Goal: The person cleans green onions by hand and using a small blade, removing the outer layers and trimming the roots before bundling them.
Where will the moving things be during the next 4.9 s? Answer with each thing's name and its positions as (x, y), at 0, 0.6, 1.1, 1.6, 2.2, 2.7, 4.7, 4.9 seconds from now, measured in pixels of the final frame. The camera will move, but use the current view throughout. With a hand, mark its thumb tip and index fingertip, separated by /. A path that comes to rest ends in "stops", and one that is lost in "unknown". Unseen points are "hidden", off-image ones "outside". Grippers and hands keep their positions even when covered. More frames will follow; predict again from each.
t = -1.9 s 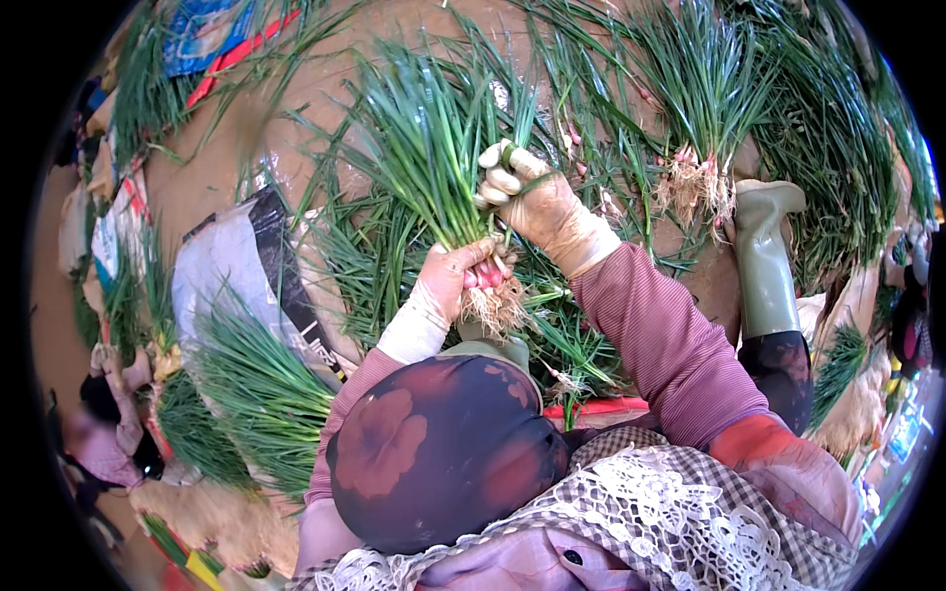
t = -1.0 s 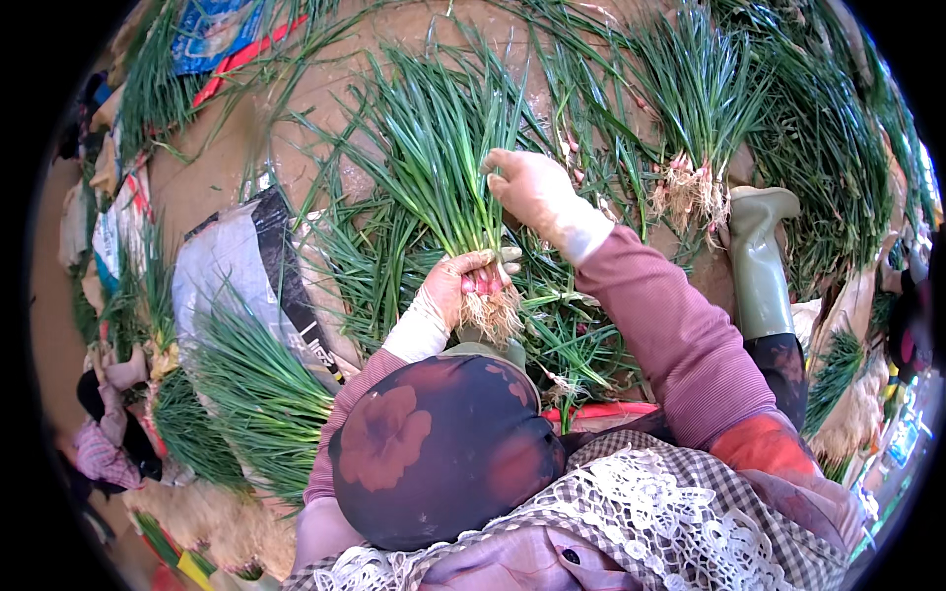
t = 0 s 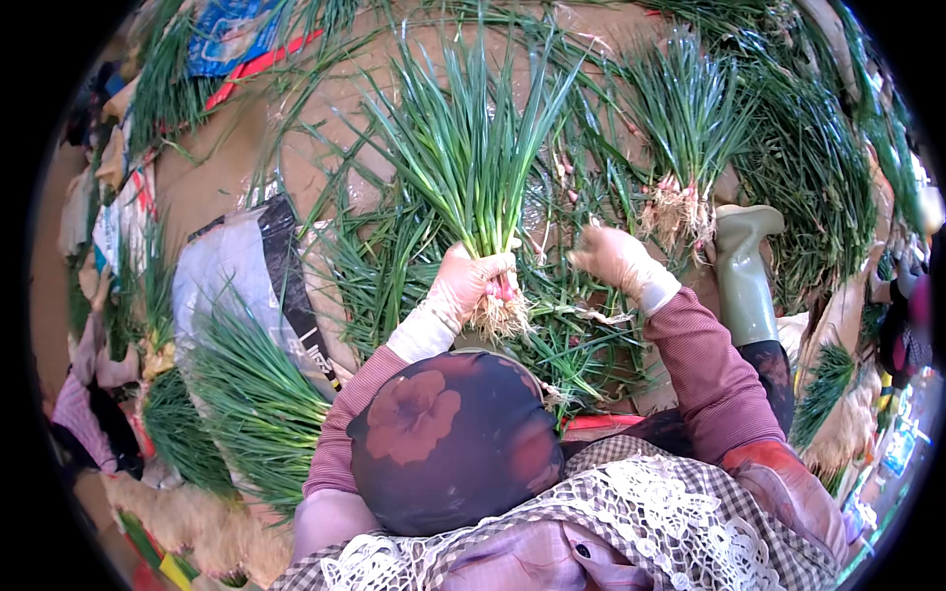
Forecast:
thick bunch of green onions: (479, 207) (495, 193) (513, 128) (625, 27) (653, 117) (625, 220) (529, 251) (550, 273)
left hand: (513, 259)/(517, 245) (525, 247)/(525, 237) (543, 193)/(545, 195) (623, 166)/(620, 157) (655, 238)/(644, 217) (630, 306)/(620, 297) (452, 238)/(452, 207) (455, 241)/(468, 188)
right hand: (572, 251)/(582, 241) (571, 161)/(552, 177) (632, 137)/(600, 177) (646, 28)/(624, 27) (685, 266)/(687, 239) (671, 240)/(675, 220) (498, 488)/(493, 464) (609, 315)/(618, 292)

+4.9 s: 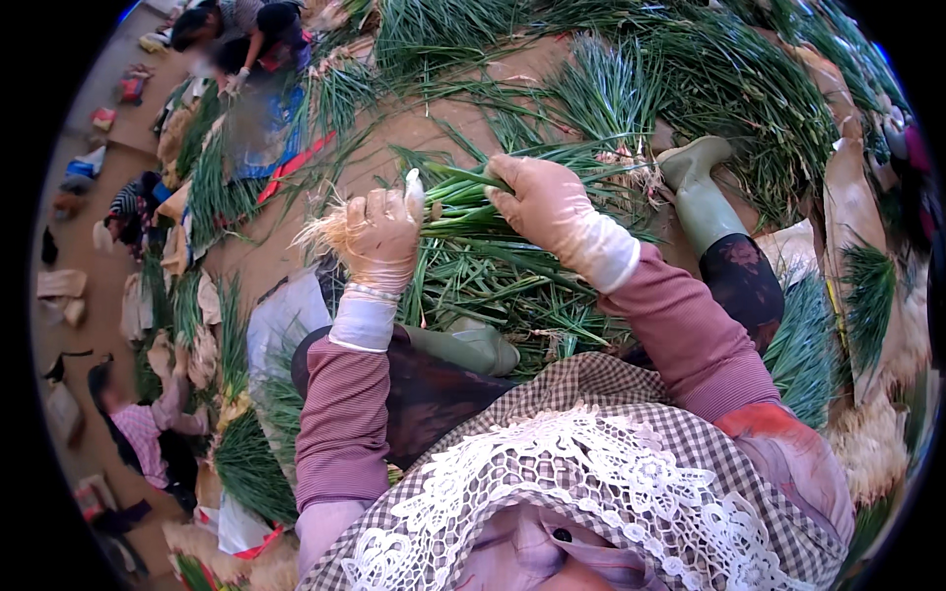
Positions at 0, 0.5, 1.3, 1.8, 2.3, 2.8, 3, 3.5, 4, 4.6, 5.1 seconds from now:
thick bunch of green onions: (458, 204) (452, 214) (435, 203) (449, 190) (447, 203) (445, 203) (449, 177) (495, 206) stops
left hand: (414, 212)/(407, 178) (421, 216)/(406, 172) (385, 216)/(377, 189) (397, 198)/(394, 146) (395, 212)/(392, 156) (393, 209)/(392, 191) (414, 219)/(407, 211) (517, 244)/(520, 256) (535, 257)/(528, 258) (536, 255)/(530, 251) (540, 255)/(541, 254)
right hand: (487, 207)/(493, 195) (484, 216)/(480, 192) (516, 327)/(516, 310) (433, 265)/(434, 255) (495, 185)/(490, 167) (453, 344)/(447, 334) (524, 326)/(525, 311) (519, 211)/(503, 222) (517, 212)/(527, 214) (499, 223)/(516, 221) (494, 225)/(506, 223)

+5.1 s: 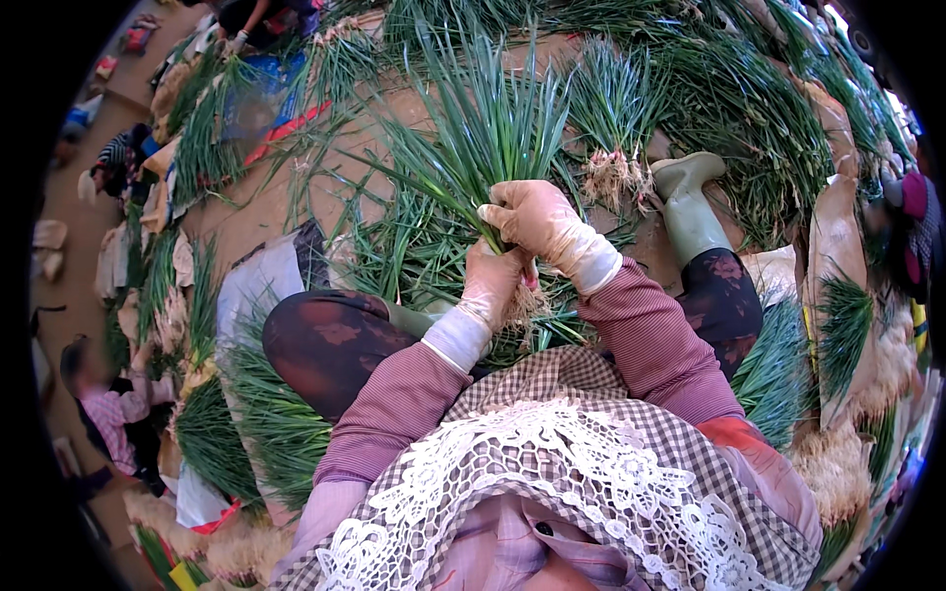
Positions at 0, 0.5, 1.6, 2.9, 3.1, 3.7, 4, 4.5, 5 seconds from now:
thick bunch of green onions: (485, 192) (484, 222) (333, 417) hidden hidden hidden hidden hidden hidden
loose bunch of green onions with pink bulbs: hidden hidden hidden (448, 184) (386, 209) (424, 211) (398, 195) (390, 209) (439, 167)
left hand: (528, 244)/(529, 244) (510, 242)/(518, 246) (352, 423)/(355, 422) (434, 208)/(453, 214) (396, 219)/(408, 225) (433, 225)/(448, 229) (411, 201)/(426, 204) (408, 216)/(428, 213) (467, 185)/(479, 195)
right hand: (486, 208)/(497, 208) (529, 186)/(521, 204) (610, 273)/(609, 269) (460, 219)/(473, 216) (465, 217)/(472, 217) (440, 242)/(450, 242) (522, 197)/(523, 192) (516, 200)/(526, 205) (557, 164)/(566, 174)

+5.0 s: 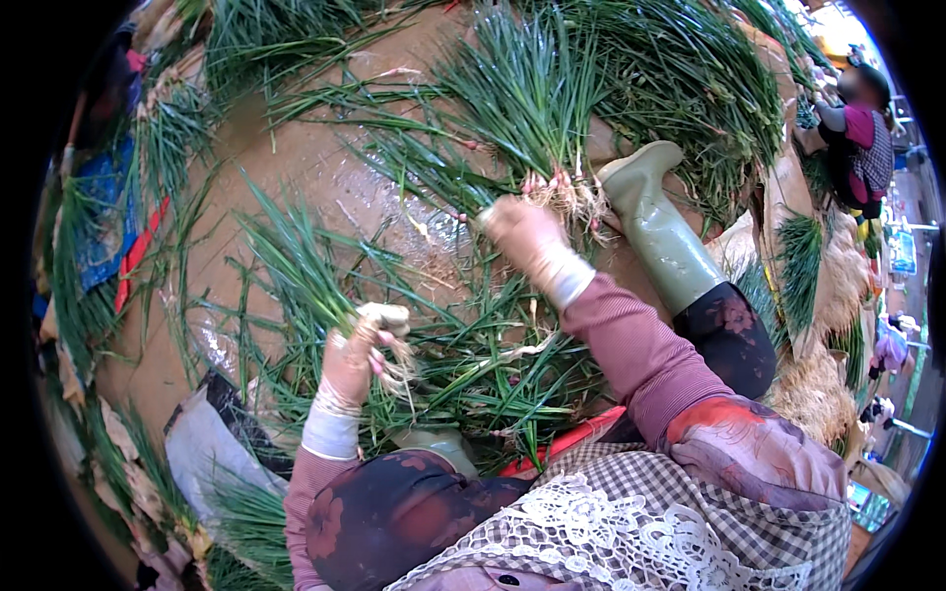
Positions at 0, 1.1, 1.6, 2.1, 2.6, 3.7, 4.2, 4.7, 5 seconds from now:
loose bunch of green onions with pink bulbs: (328, 295) (415, 245) (421, 251) (415, 261) (357, 248) (392, 263) (412, 273) (399, 284) (399, 295)
left hand: (377, 311)/(397, 311) (446, 278)/(463, 272) (448, 274)/(456, 274) (445, 294)/(454, 286) (401, 262)/(417, 252) (429, 289)/(436, 270) (450, 302)/(454, 296) (429, 310)/(442, 294) (434, 337)/(447, 319)
right hand: (482, 218)/(493, 220) (552, 177)/(560, 177) (531, 216)/(535, 208) (475, 282)/(479, 273) (512, 227)/(519, 221) (532, 189)/(537, 181) (469, 275)/(479, 277) (470, 322)/(484, 309) (406, 309)/(385, 289)

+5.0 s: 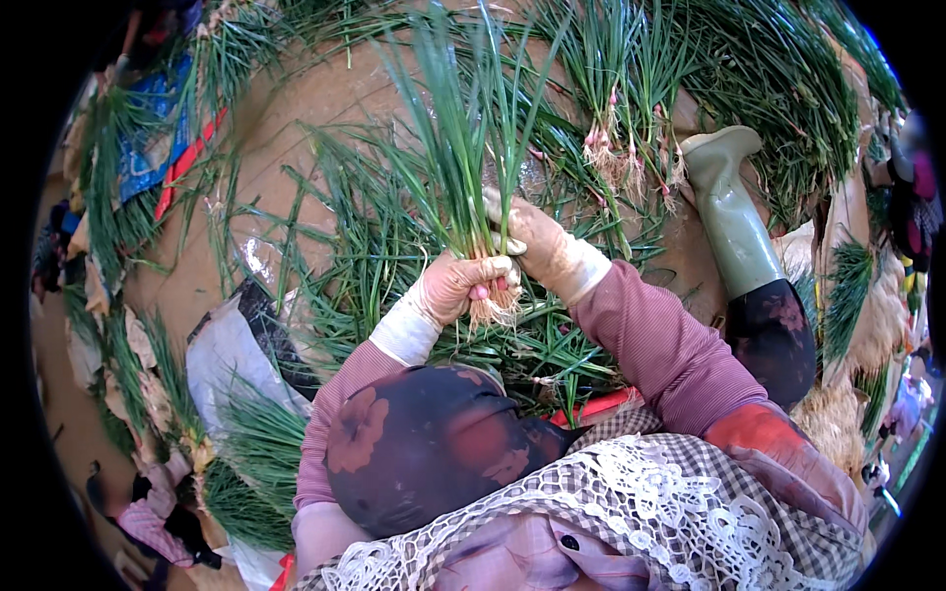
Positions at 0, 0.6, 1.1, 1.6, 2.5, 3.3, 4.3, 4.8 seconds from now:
loose bunch of green onions with pink bulbs: (473, 214) (462, 217) (456, 209) (459, 208) (461, 205) (451, 190) (433, 191) (458, 194)
left hand: (503, 262)/(517, 248) (497, 256)/(513, 244) (493, 246)/(497, 235) (491, 236)/(490, 231) (488, 255)/(489, 256) (472, 233)/(482, 218) (475, 226)/(478, 231) (482, 230)/(489, 222)
right hand: (478, 229)/(458, 205) (510, 207)/(502, 214) (526, 209)/(535, 212) (521, 210)/(522, 220) (459, 218)/(471, 211) (538, 247)/(536, 243) (610, 104)/(620, 103) (540, 185)/(549, 186)

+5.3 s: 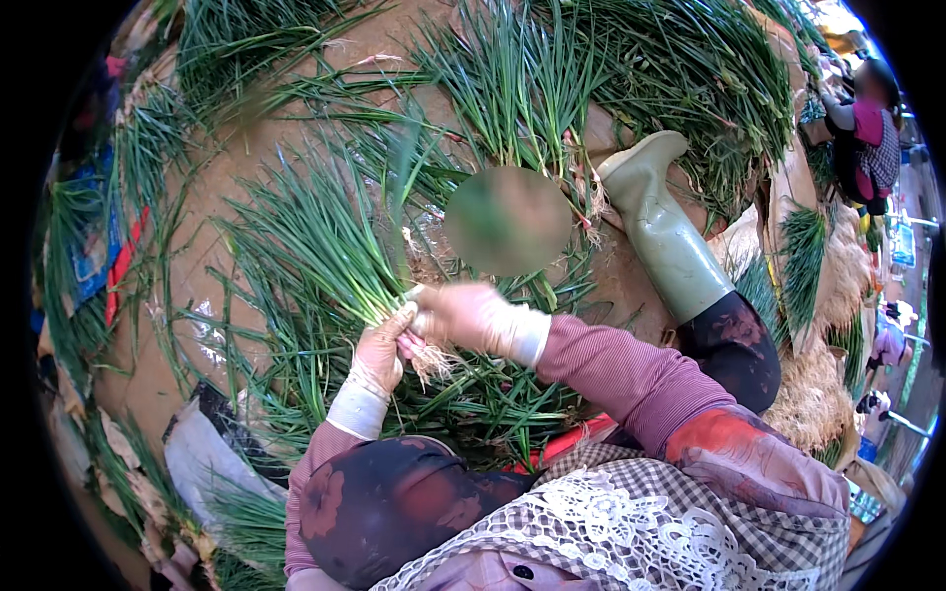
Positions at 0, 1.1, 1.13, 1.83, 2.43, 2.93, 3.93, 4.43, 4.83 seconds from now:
loose bunch of green onions with pink bulbs: (370, 288) (374, 289) (376, 294) (357, 302) (354, 304) (366, 297) (373, 270) (386, 276) (375, 287)
left hand: (408, 314)/(418, 307) (415, 322)/(422, 312) (414, 325)/(420, 314) (399, 331)/(406, 320) (394, 327)/(401, 319) (400, 328)/(407, 320) (409, 311)/(421, 303) (420, 316)/(429, 304) (406, 320)/(424, 308)
right hand: (429, 298)/(435, 287) (430, 308)/(438, 301) (423, 292)/(434, 290) (410, 280)/(408, 283) (431, 250)/(428, 261) (442, 285)/(437, 294) (480, 210)/(485, 206) (442, 294)/(453, 286) (523, 139)/(529, 148)

